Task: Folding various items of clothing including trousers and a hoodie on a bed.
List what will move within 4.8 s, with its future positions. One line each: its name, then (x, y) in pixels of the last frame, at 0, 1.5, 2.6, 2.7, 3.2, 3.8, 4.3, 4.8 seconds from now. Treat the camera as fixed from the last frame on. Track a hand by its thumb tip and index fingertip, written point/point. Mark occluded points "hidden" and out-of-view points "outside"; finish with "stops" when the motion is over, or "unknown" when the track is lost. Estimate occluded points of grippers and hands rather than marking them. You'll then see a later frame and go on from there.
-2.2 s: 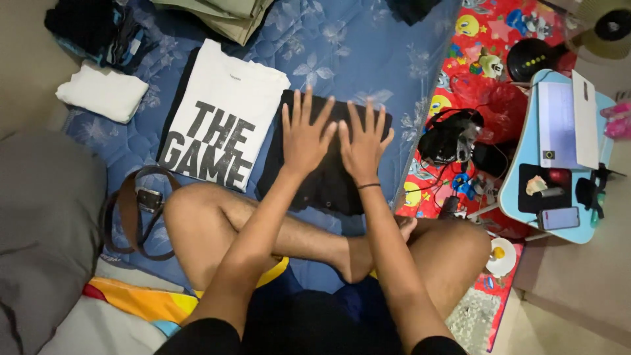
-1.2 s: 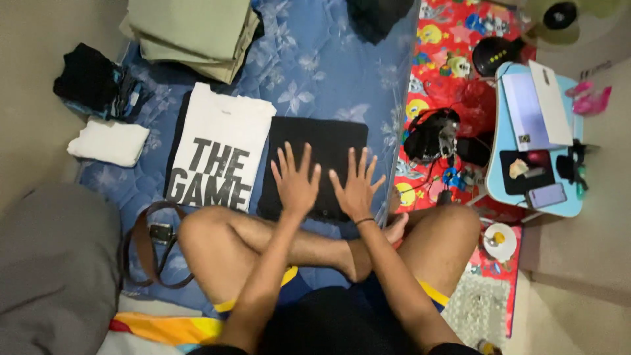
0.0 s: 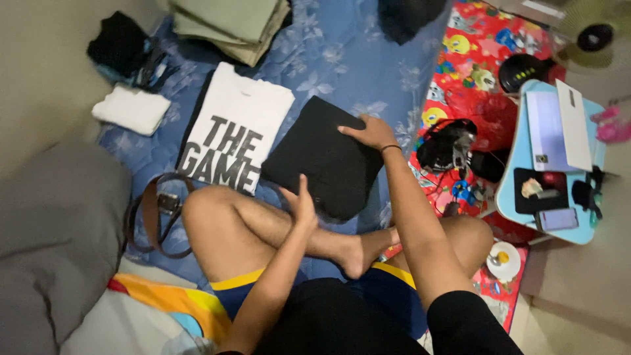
folded black shirt: (323, 158) (377, 164) (222, 118) (218, 115) (179, 117) (196, 93) stops
left hand: (302, 175)/(284, 181) (331, 140)/(322, 137) (184, 94)/(177, 104) (185, 96)/(180, 103) (127, 100)/(117, 108) (118, 123)/(100, 125) (356, 167)/(349, 154) (386, 159)/(380, 148)
right hand: (342, 131)/(359, 116) (410, 170)/(403, 171) (264, 113)/(263, 126) (258, 111)/(254, 122) (216, 122)/(225, 124) (225, 158)/(223, 167) (374, 155)/(365, 153) (411, 159)/(405, 154)

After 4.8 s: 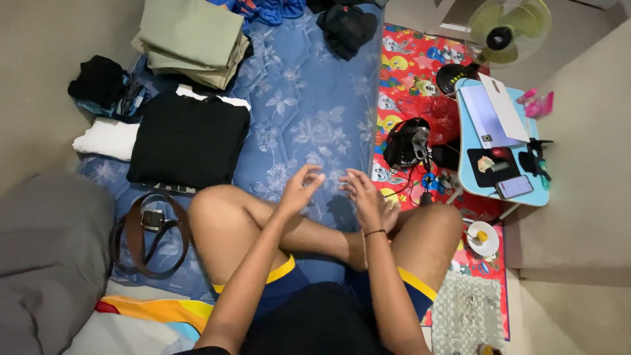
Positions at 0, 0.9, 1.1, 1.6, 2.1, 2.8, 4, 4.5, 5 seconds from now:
left hand: (322, 179)/(320, 170) (310, 91)/(309, 90) (314, 59)/(313, 57) outside outside outside outside outside outside
right hand: (351, 175)/(347, 171) (328, 97)/(330, 88) (343, 72)/(346, 64) outside outside outside outside outside outside

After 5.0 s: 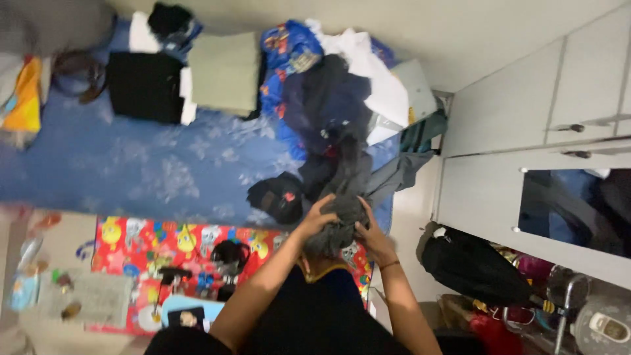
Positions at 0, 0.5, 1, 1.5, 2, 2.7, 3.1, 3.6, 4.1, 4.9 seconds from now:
dark grey shorts: (340, 202) (279, 194) (107, 166) (150, 165) stops
light grey trousers: (394, 176) (394, 176) (394, 176) (394, 176) (394, 176) (367, 203) (367, 240) (339, 234) (343, 203) (386, 199)
black trousers: (317, 176) (317, 176) (317, 176) (317, 176) (317, 176) (317, 176) (317, 176) (317, 176) (305, 177) (319, 207)
left hand: (335, 215)/(335, 195) (232, 257)/(211, 236) outside (143, 226)/(126, 227) (286, 224)/(283, 217) (341, 233)/(332, 200) (353, 250)/(346, 241) (331, 233)/(334, 231) (318, 190)/(306, 175) (337, 226)/(333, 220)
right hand: (355, 220)/(362, 198) (249, 218)/(232, 197) outside (180, 214)/(176, 201) (316, 215)/(315, 207) (351, 221)/(362, 222) (331, 295)/(323, 288) (367, 232)/(354, 229) (361, 229)/(354, 224) (363, 219)/(349, 213)

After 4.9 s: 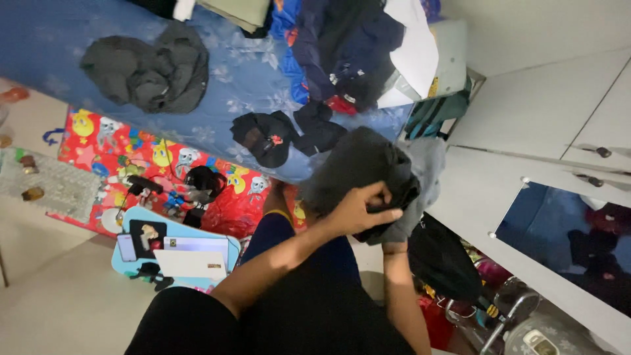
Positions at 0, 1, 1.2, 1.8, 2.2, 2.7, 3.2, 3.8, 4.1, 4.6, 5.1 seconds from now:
light grey trousers: (419, 182) (377, 150) (350, 158) (338, 156) (363, 146) (198, 59) (190, 92) stops
black trousers: (357, 179) (279, 110) (279, 110) (288, 106) (325, 151) (123, 91) (105, 110) stops
small black garment: (317, 128) (317, 128) (317, 128) (317, 128) (317, 128) (317, 128) (317, 128) (317, 128) (317, 128) (317, 128) (327, 160)
left hand: (389, 211)/(383, 202) (288, 156)/(292, 154) (282, 153)/(282, 151) (302, 124)/(304, 116) (304, 151)/(304, 137) (71, 155)/(4, 116) (123, 136)/(115, 122) (281, 181)/(282, 167) (296, 183)/(296, 170) (312, 179)/(309, 170) (325, 168)/(321, 161)
right hand: (395, 200)/(380, 190) (406, 175)/(392, 166) (381, 182)/(372, 173) (356, 161)/(350, 162) (353, 147)/(336, 140) (155, 135)/(128, 112) (172, 106)/(166, 88) (327, 190)/(329, 180) (355, 200)/(356, 187) (344, 188)/(348, 177) (337, 177)/(339, 176)

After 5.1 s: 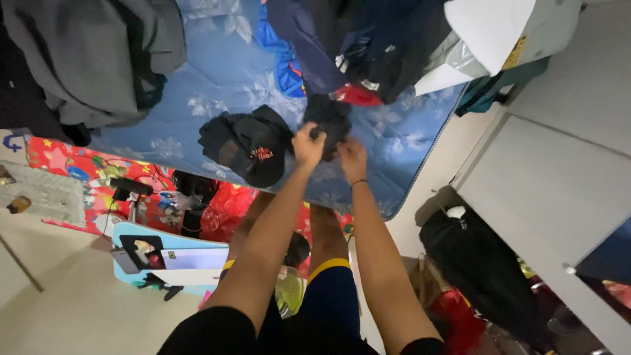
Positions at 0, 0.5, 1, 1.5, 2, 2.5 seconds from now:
small black garment: (327, 120) (317, 184) (80, 112) (15, 66) stops
navy garment with white logo: (394, 44) (394, 44) (394, 44) (394, 44) (394, 44) outside
left hand: (320, 136)/(315, 125) (296, 216)/(285, 195) outside (108, 118)/(113, 88) (345, 27)/outside (352, 23)/(348, 10)
right hand: (338, 148)/(342, 145) (316, 201)/(313, 181) outside (167, 99)/(193, 61) (385, 28)/outside (388, 44)/(383, 43)

